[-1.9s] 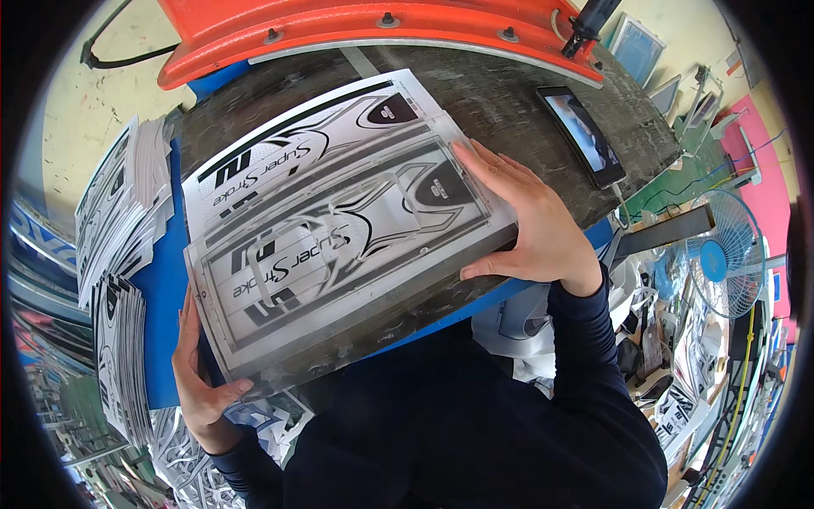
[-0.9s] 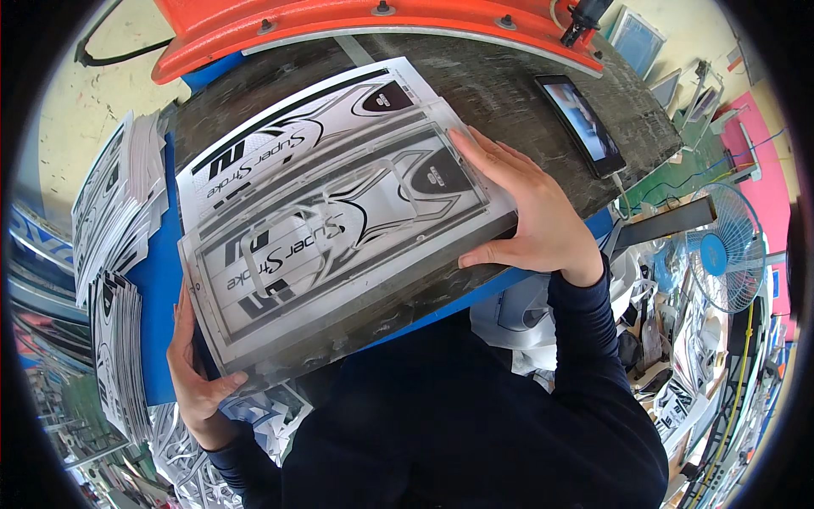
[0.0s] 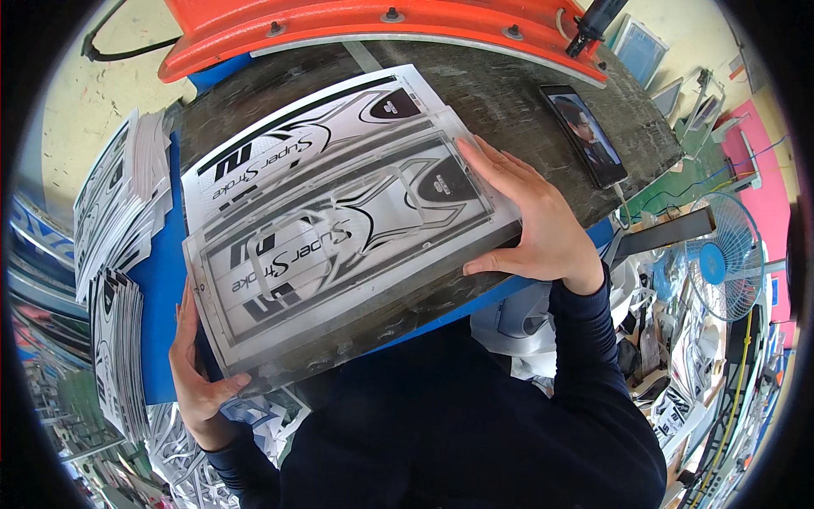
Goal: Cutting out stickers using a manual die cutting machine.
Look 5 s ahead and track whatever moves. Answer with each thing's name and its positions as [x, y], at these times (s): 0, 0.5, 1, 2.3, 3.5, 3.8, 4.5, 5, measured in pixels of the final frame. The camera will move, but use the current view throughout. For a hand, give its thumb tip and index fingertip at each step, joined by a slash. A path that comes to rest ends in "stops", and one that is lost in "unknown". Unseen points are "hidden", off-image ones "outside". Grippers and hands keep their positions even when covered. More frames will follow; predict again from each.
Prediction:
clear acrylic cutting die: [347, 235] [334, 246] [330, 240] [329, 238] [338, 240] [332, 239] [332, 235] [342, 237]
left hand: [249, 381]/[194, 280] [262, 381]/[199, 280] [273, 379]/[204, 276] [268, 374]/[205, 277] [254, 382]/[198, 279] [265, 378]/[202, 279] [269, 375]/[204, 277] [203, 386]/[164, 275]
right hand: [462, 275]/[462, 140] [477, 269]/[466, 142] [482, 269]/[475, 140] [481, 268]/[474, 141] [474, 277]/[463, 147] [483, 269]/[468, 145] [480, 269]/[468, 144] [623, 24]/[634, 15]

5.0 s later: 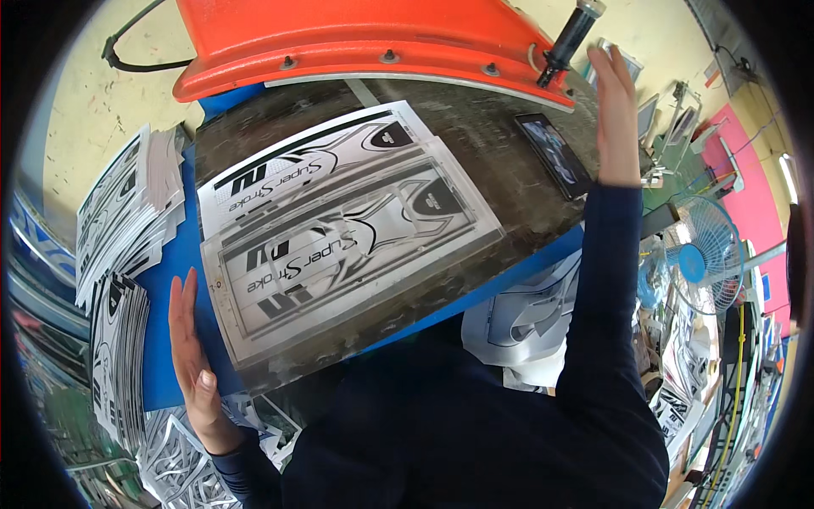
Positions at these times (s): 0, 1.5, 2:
red swing arm of the die cutting press: [375, 36] [390, 129] [288, 196]
left hand: [215, 376]/[177, 278] [292, 353]/[59, 243] unknown
right hand: [584, 52]/[596, 42] [536, 151]/[550, 45] [552, 95]/[554, 8]

